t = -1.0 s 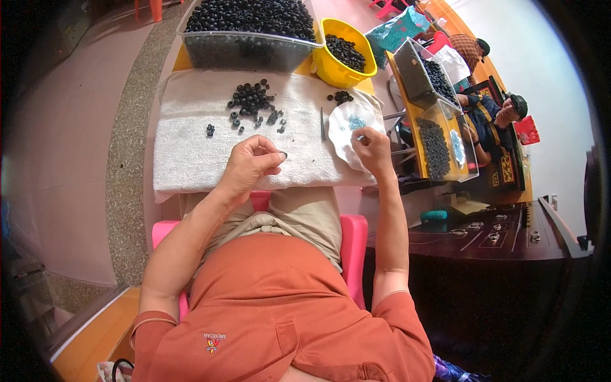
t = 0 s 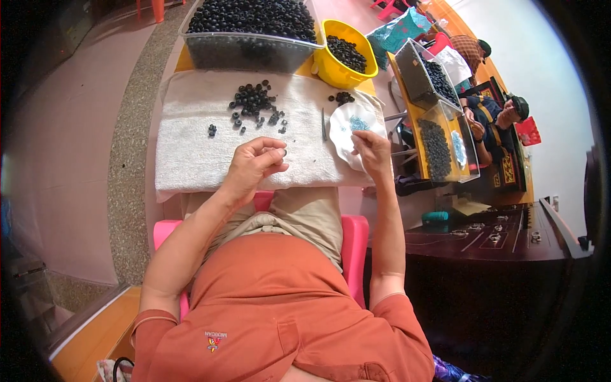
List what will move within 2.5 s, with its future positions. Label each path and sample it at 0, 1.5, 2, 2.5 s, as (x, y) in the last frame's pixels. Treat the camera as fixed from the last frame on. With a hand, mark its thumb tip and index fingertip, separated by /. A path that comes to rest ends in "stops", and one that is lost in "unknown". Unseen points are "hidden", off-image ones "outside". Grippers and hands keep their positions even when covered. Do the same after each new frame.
small black plastic cap: (284, 152) (290, 164) stops
left hand: (282, 151)/(284, 148) (288, 160)/(287, 161) stops
right hand: (353, 139)/(352, 135) (296, 166)/(293, 162) (297, 164)/(295, 159) (296, 164)/(296, 156)

